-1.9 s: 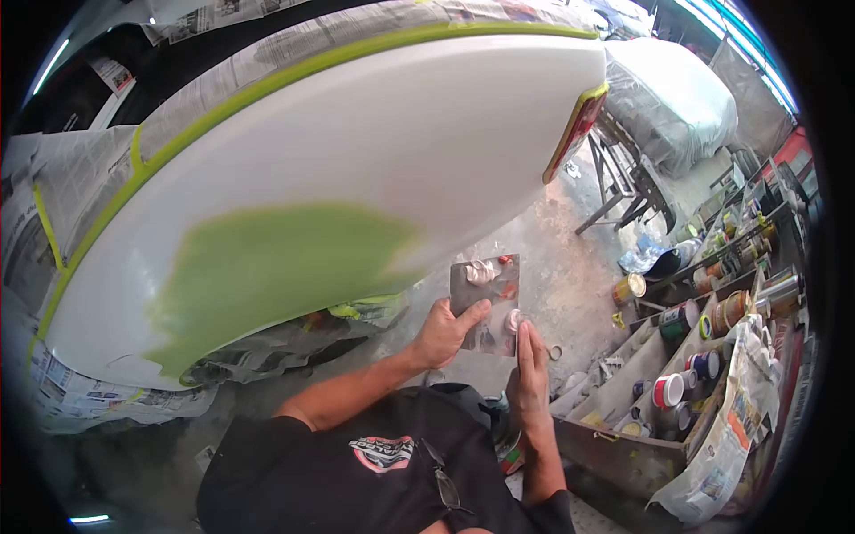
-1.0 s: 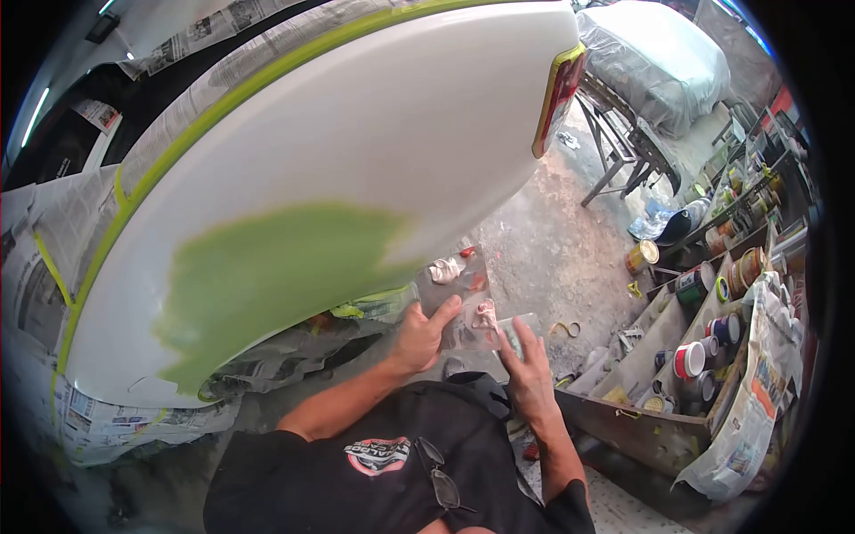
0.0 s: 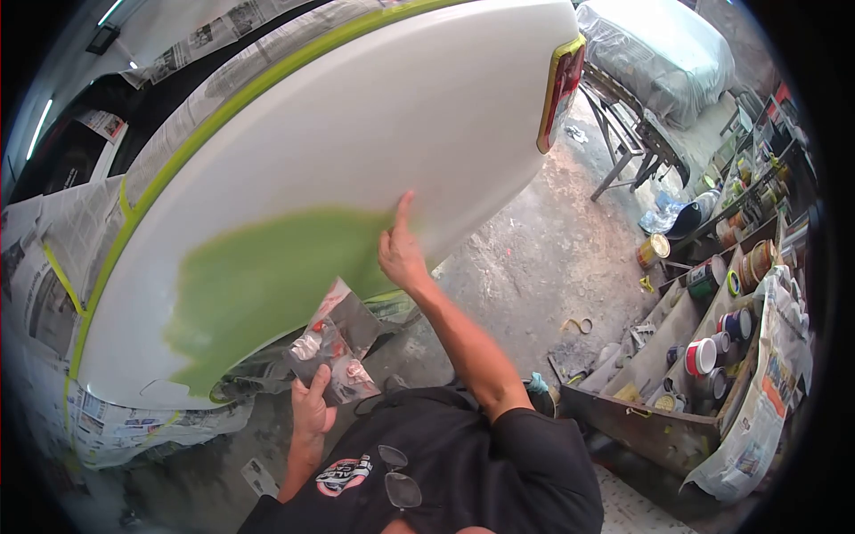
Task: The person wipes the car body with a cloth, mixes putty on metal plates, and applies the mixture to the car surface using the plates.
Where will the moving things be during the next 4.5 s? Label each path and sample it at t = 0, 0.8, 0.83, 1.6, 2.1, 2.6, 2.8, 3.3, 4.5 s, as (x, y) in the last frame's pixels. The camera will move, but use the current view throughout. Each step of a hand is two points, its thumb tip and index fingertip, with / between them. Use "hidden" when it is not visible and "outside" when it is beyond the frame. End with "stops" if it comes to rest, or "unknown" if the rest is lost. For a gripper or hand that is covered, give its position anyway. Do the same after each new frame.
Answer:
metal plate with putty and red hardener blobs: (331, 366) (397, 342) (404, 342) (439, 285) (432, 286) (425, 294) (435, 291) (430, 296) (443, 281)
thin metal spreader plate: (347, 318) (427, 302) (438, 304) (487, 322) (504, 318) (467, 331) (494, 309) (517, 315) (508, 326)
left hand: (324, 368)/(323, 350) (392, 346)/(395, 338) (401, 344)/(404, 339) (439, 300)/(447, 304) (424, 282)/(439, 278) (422, 294)/(436, 297) (428, 293)/(438, 304) (425, 296)/(437, 302) (443, 286)/(453, 287)
right hand: (385, 234)/(413, 197) (483, 382)/(468, 374) (491, 376)/(472, 365) (484, 349)/(465, 323) (509, 343)/(494, 308) (496, 345)/(467, 320) (498, 334)/(474, 308) (512, 330)/(487, 302) (516, 344)/(491, 310)

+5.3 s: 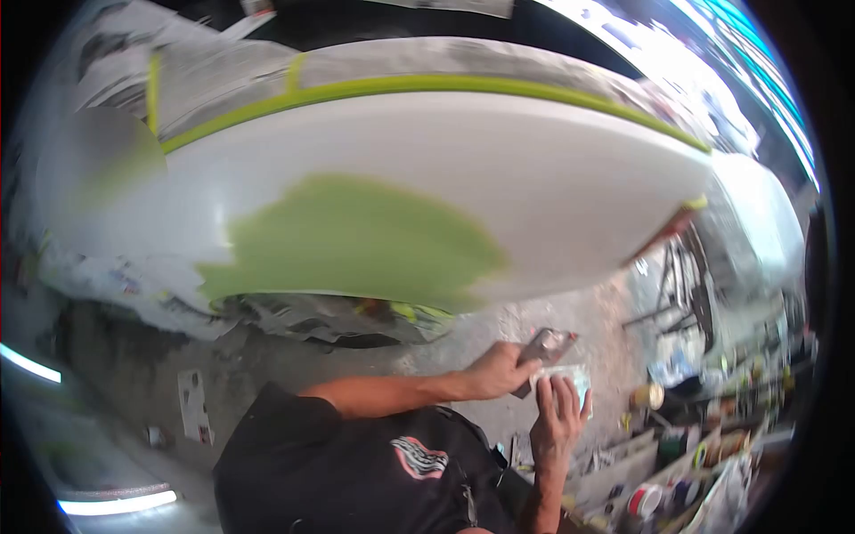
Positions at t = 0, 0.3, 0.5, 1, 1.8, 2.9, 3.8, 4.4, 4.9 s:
metal plate with putty and red hardener blobs: (541, 358) (520, 333) (491, 336) (343, 397) (264, 436) (228, 428) (268, 439) (284, 440) (243, 440)
thin metal spreader plate: (561, 391) (539, 394) (557, 373) (419, 417) (308, 449) (289, 466) (293, 463) (306, 455) (279, 480)
left hand: (539, 363)/(535, 367) (517, 340)/(517, 347) (490, 338)/(496, 340) (353, 416)/(345, 392) (264, 447)/(266, 434) (226, 434)/(242, 431) (263, 446)/(281, 447) (278, 448)/(295, 447) (241, 445)/(253, 437)
right hand: (548, 403)/(544, 381) (531, 411)/(521, 399) (551, 406)/(548, 386) (432, 429)/(408, 411) (316, 454)/(302, 434) (316, 479)/(276, 472) (314, 476)/(278, 461) (326, 472)/(291, 460) (305, 494)/(258, 475)

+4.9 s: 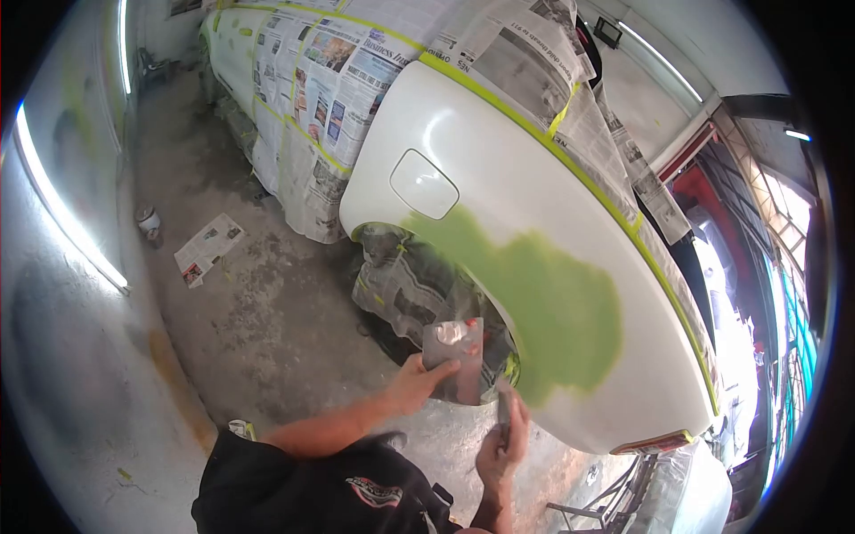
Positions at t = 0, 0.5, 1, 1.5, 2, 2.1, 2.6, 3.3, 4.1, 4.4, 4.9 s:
metal plate with putty and red hardener blobs: (453, 359) (445, 362) (449, 367) (447, 373) (469, 357) (467, 360) (461, 359) (468, 370) (459, 349) (460, 349) (462, 360)
thin metal spreader plate: (505, 407) (484, 396) (480, 396) (472, 406) (493, 391) (500, 390) (514, 394) (506, 391) (489, 377) (519, 389) (504, 388)
left hand: (454, 362)/(462, 363) (443, 367)/(442, 379) (446, 366)/(451, 371) (449, 379)/(440, 379) (469, 363)/(474, 356) (465, 362)/(472, 356) (460, 365)/(462, 371) (463, 378)/(458, 385) (459, 353)/(465, 344) (458, 355)/(458, 362) (457, 361)/(462, 368)
right hand: (497, 429)/(502, 394) (477, 418)/(470, 392) (484, 413)/(482, 385) (459, 432)/(444, 409) (490, 419)/(496, 389) (492, 418)/(494, 388) (491, 419)/(493, 387) (494, 417)/(490, 391) (481, 405)/(485, 374) (494, 414)/(501, 383) (492, 417)/(498, 386)

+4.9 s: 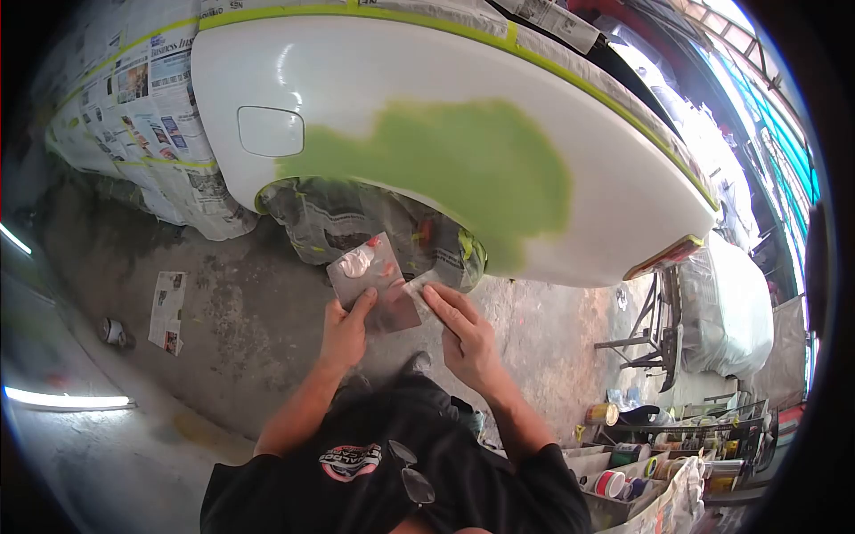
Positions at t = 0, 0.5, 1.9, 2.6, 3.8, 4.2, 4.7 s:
metal plate with putty and red hardener blobs: (374, 284) (365, 306) (376, 299) (379, 278) (494, 214) (544, 207) (524, 193)
thin metal spreader plate: (430, 294) (414, 319) (429, 317) (452, 287) (562, 268) (605, 239) (602, 230)
left hand: (369, 288)/(380, 292) (367, 317)/(369, 328) (380, 309)/(383, 314) (378, 283)/(383, 271) (496, 220)/(496, 212) (546, 214)/(546, 213) (531, 201)/(528, 195)
right hand: (437, 332)/(419, 297) (413, 360)/(389, 331) (424, 358)/(400, 329) (450, 322)/(436, 290) (549, 295)/(546, 264) (587, 270)/(588, 246) (607, 251)/(596, 232)

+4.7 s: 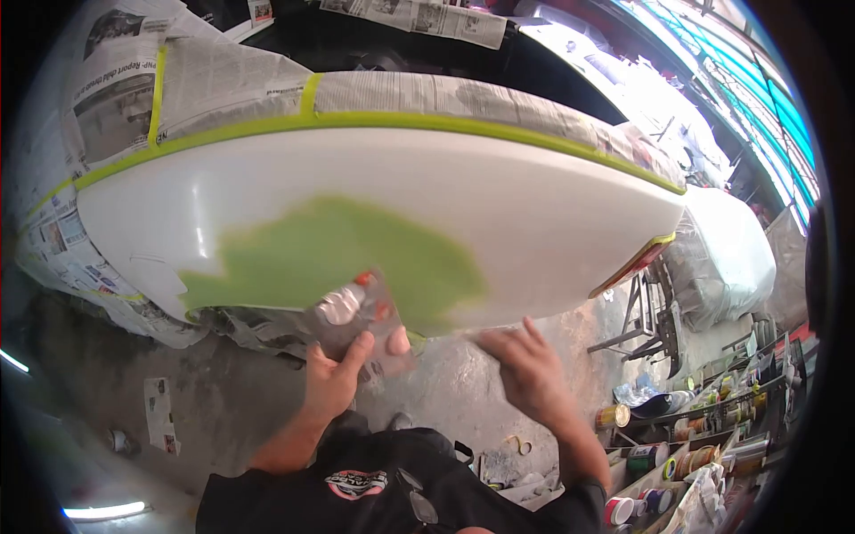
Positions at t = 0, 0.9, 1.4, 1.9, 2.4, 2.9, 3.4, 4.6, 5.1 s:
metal plate with putty and red hardener blobs: (361, 326) (344, 335) (346, 331) (350, 331) (347, 327) (350, 330) (347, 329) (343, 329) (451, 347)
thin metal spreader plate: (492, 334) (407, 146) (413, 141) (404, 149) (410, 150) (412, 153) (410, 164) (417, 181) (537, 403)
left hand: (368, 338)/(370, 324) (344, 343)/(352, 334) (345, 338)/(355, 334) (349, 339)/(356, 333) (347, 332)/(356, 333) (350, 338)/(356, 335) (347, 337)/(354, 332) (343, 334)/(350, 336) (451, 351)/(456, 346)
right hand: (503, 359)/(480, 343) (427, 161)/(400, 136) (428, 160)/(406, 134) (423, 171)/(394, 140) (424, 172)/(396, 143) (424, 175)/(397, 146) (420, 188)/(394, 155) (430, 214)/(404, 176) (538, 407)/(547, 391)

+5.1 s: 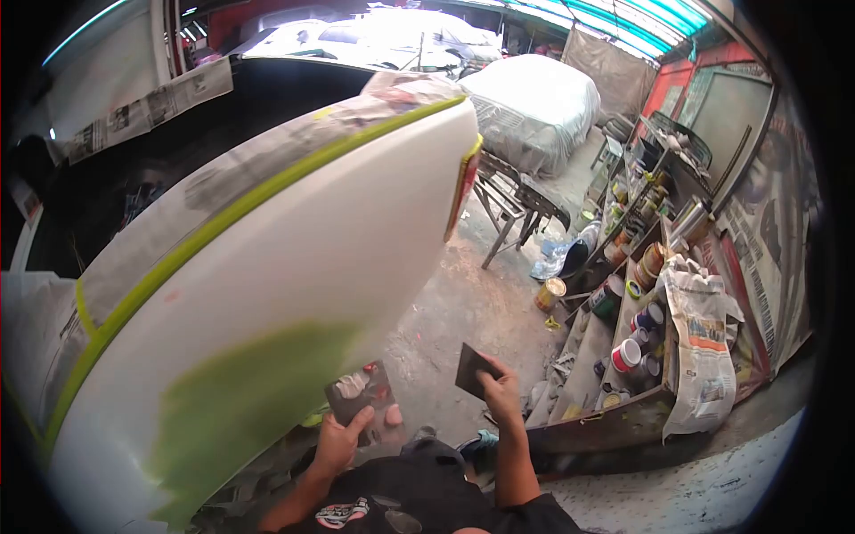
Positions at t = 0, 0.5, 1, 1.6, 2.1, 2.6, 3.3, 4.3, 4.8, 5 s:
metal plate with putty and red hardener blobs: (366, 405) (505, 275) (521, 203) (500, 168) (510, 194) (486, 260) (453, 312) (435, 333) (449, 320) (448, 312)
thin metal spreader plate: (477, 371) (540, 317) (547, 220) (519, 173) (503, 187) (475, 255) (436, 297) (422, 323) (434, 308) (440, 289)
left hand: (369, 408)/(370, 399) (509, 280)/(506, 271) (525, 206)/(525, 214) (503, 168)/(501, 167) (511, 191)/(507, 193) (489, 257)/(483, 261) (451, 308)/(445, 310) (438, 332)/(429, 334) (452, 320)/(444, 322) (450, 312)/(443, 314)
right hand: (480, 373)/(476, 354) (542, 333)/(534, 310) (540, 234)/(533, 218) (527, 185)/(518, 172) (509, 180)/(501, 183) (480, 214)/(469, 223) (434, 267)/(435, 246) (428, 286)/(424, 270) (439, 299)/(441, 304) (441, 283)/(439, 283)

